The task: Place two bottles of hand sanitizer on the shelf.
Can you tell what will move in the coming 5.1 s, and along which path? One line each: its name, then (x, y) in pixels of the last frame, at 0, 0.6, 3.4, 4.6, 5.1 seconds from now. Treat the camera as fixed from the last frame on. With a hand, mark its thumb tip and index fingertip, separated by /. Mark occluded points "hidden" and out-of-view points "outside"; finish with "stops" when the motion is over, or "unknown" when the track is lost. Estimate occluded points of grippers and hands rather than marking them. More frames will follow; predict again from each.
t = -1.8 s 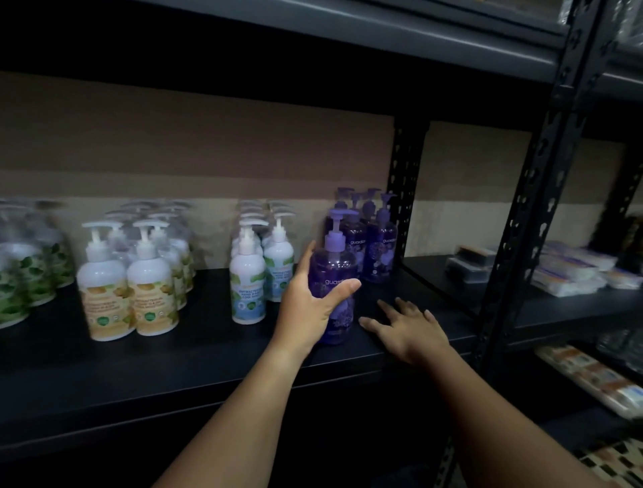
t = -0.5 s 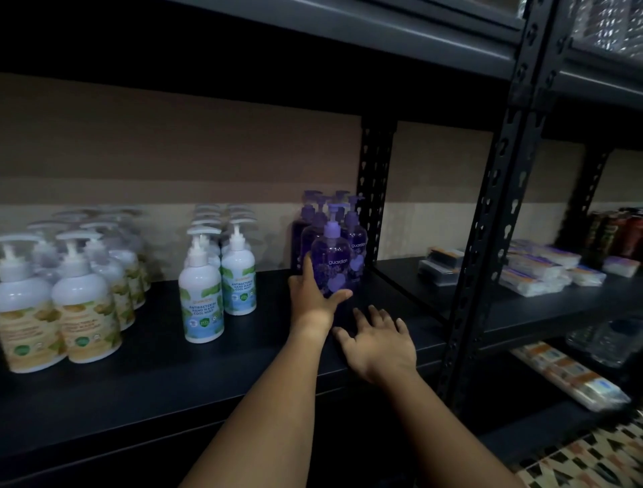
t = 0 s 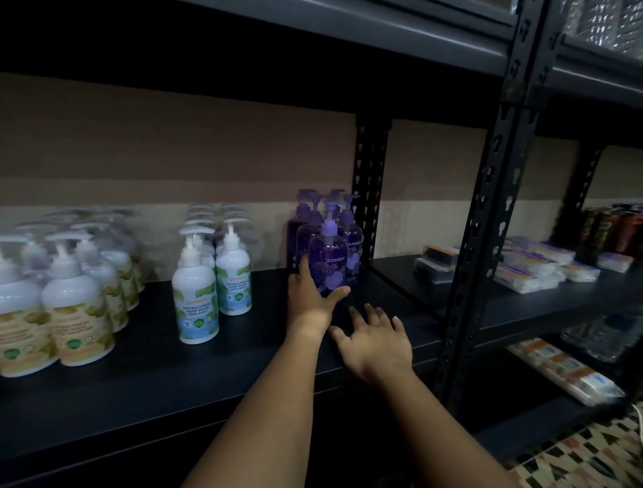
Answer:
left hand: (348, 288)/(307, 252) (344, 299)/(309, 260) outside outside outside
right hand: (333, 323)/(352, 305) (333, 323)/(353, 304) outside outside outside

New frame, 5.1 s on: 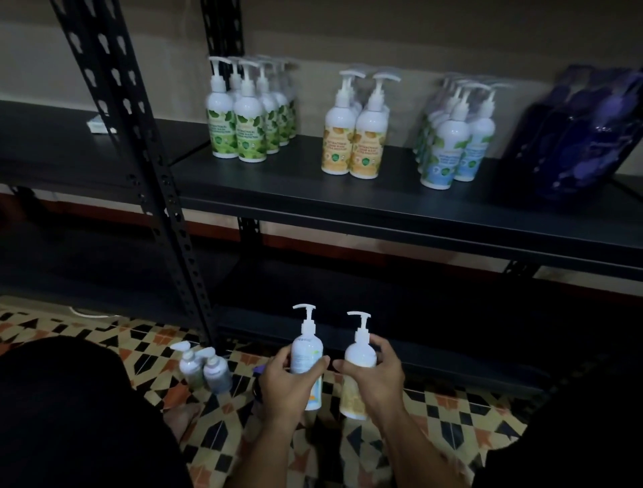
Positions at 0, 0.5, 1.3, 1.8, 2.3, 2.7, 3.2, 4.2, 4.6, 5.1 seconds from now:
white pump bottle with blue label: (307, 364) (308, 355) (314, 350) (311, 352) (311, 345) (315, 330) (289, 233) (254, 139) stops
white pump bottle with orange label: (359, 373) (365, 364) (362, 357) (359, 355) (362, 350) (363, 341) (354, 257) (349, 150) (348, 145) (349, 144)
left hand: (328, 361)/(312, 356) (317, 343)/(306, 331) (320, 342)/(309, 327) (330, 345)/(314, 335) (323, 340)/(304, 322) (321, 322)/(297, 295) (294, 228)/(273, 203) (260, 131)/(240, 108) stops
right hand: (331, 365)/(358, 340) (356, 342)/(366, 326) (351, 347)/(369, 333) (333, 355)/(366, 326) (349, 352)/(372, 325) (348, 337)/(385, 304) (337, 260)/(375, 225) (328, 161)/(368, 127) (326, 163)/(368, 146) (327, 167)/(368, 148)

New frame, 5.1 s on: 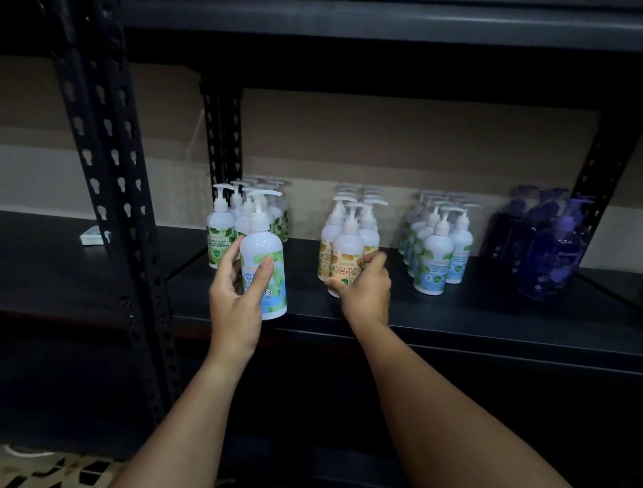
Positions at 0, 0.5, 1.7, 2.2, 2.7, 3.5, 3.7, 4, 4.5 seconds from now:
white pump bottle with blue label: (263, 267) (277, 270) (474, 286) (470, 270) (466, 263) stops
left hand: (268, 259)/(249, 238) (283, 263)/(264, 239) (497, 296)/(478, 256) (499, 281)/(465, 247) (494, 272)/(461, 242) (493, 274)/(457, 235) (492, 280)/(463, 232) (459, 320)/(448, 282) (219, 444)/(215, 420)
right hand: (326, 280)/(365, 262) (333, 302)/(369, 267) (495, 309)/(505, 301) (499, 311)/(505, 300) (499, 310)/(505, 299) (499, 310)/(505, 299) (500, 309)/(505, 298) (490, 327)/(485, 325) (292, 399)/(292, 397)

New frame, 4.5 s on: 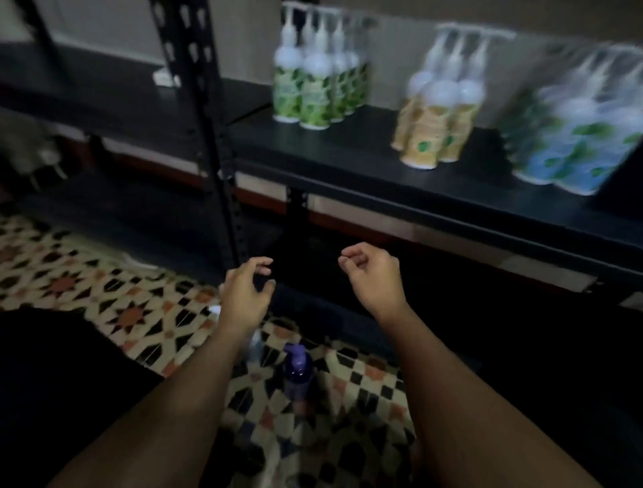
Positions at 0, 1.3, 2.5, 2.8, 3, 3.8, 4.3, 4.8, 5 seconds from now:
white pump bottle with green label: (220, 316) (228, 320) (425, 326) (466, 347) (473, 350) (471, 343) (464, 335) stops
white pump bottle with blue label: (252, 345) (259, 329) (476, 349) (522, 372) (528, 378) (526, 373) (523, 363) (519, 361) (520, 358)
left hand: (273, 282)/(270, 262) (237, 324)/(235, 327) (434, 312)/(418, 290) (470, 329)/(456, 307) (471, 325)/(464, 306) (484, 342)/(453, 296) (462, 323)/(448, 292) (478, 339)/(445, 294) (470, 336)/(435, 286)
right hand: (342, 259)/(342, 258) (258, 345)/(254, 324) (477, 331)/(473, 316) (528, 348)/(512, 333) (535, 351)/(519, 337) (488, 358)/(533, 345) (510, 351)/(527, 331) (472, 349)/(524, 328) (481, 348)/(529, 336)

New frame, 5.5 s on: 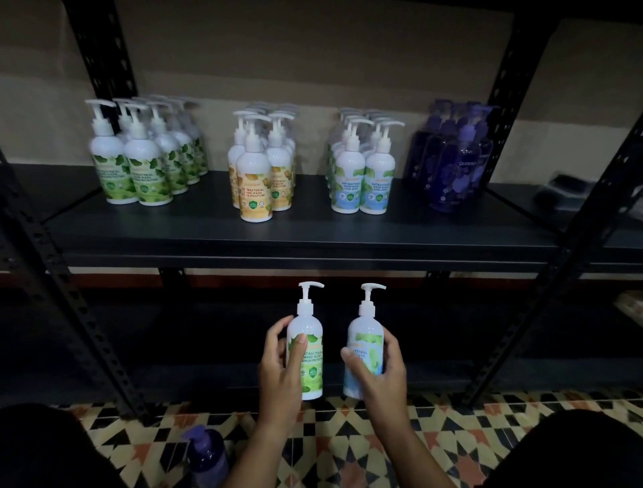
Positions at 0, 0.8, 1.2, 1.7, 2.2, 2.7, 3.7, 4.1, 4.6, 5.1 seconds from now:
white pump bottle with green label: (304, 351) (313, 347) (305, 322) (255, 225) (215, 206) (210, 206) (199, 206) (168, 205) (148, 202) (130, 188)
white pump bottle with blue label: (364, 351) (363, 347) (362, 329) (377, 218) (372, 197) (372, 187) (369, 183) stops
left hand: (306, 332)/(296, 317) (323, 341)/(309, 315) (318, 312)/(294, 286) (264, 206)/(243, 183) (211, 182)/(191, 161) (201, 180)/(181, 158) (189, 180)/(166, 158) (156, 187)/(129, 161) (136, 186)/(94, 159) (121, 178)/(91, 160)
right hand: (346, 353)/(368, 327) (351, 350)/(369, 322) (337, 337)/(365, 308) (348, 219)/(384, 198) (349, 205)/(382, 182) (348, 199)/(384, 187) (330, 212)/(365, 184) (227, 238)/(229, 232) (196, 234)/(194, 221) (188, 238)/(192, 223)

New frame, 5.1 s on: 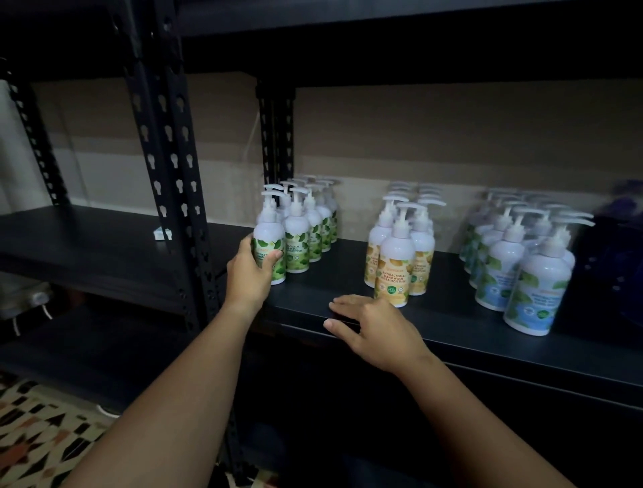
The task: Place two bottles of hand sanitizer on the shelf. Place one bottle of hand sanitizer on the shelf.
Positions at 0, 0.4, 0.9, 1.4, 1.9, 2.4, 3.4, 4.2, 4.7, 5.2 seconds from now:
purple pump bottle: outside outside outside outside outside outside outside outside outside (615, 477)
left hand: (277, 250)/(258, 233) (276, 254)/(259, 239) (276, 257)/(259, 237) (273, 261)/(236, 236) (280, 361)/(276, 332) (265, 483)/(268, 444) (279, 483)/(289, 441) (462, 406)/(484, 380) (491, 367)/(480, 332) (493, 370)/(480, 333)
right hand: (328, 318)/(329, 299) (326, 319)/(330, 299) (326, 319)/(330, 299) (323, 322)/(329, 298) (321, 399)/(320, 387) outside outside (551, 467)/(579, 421) (549, 452)/outside (567, 436)/(606, 405)

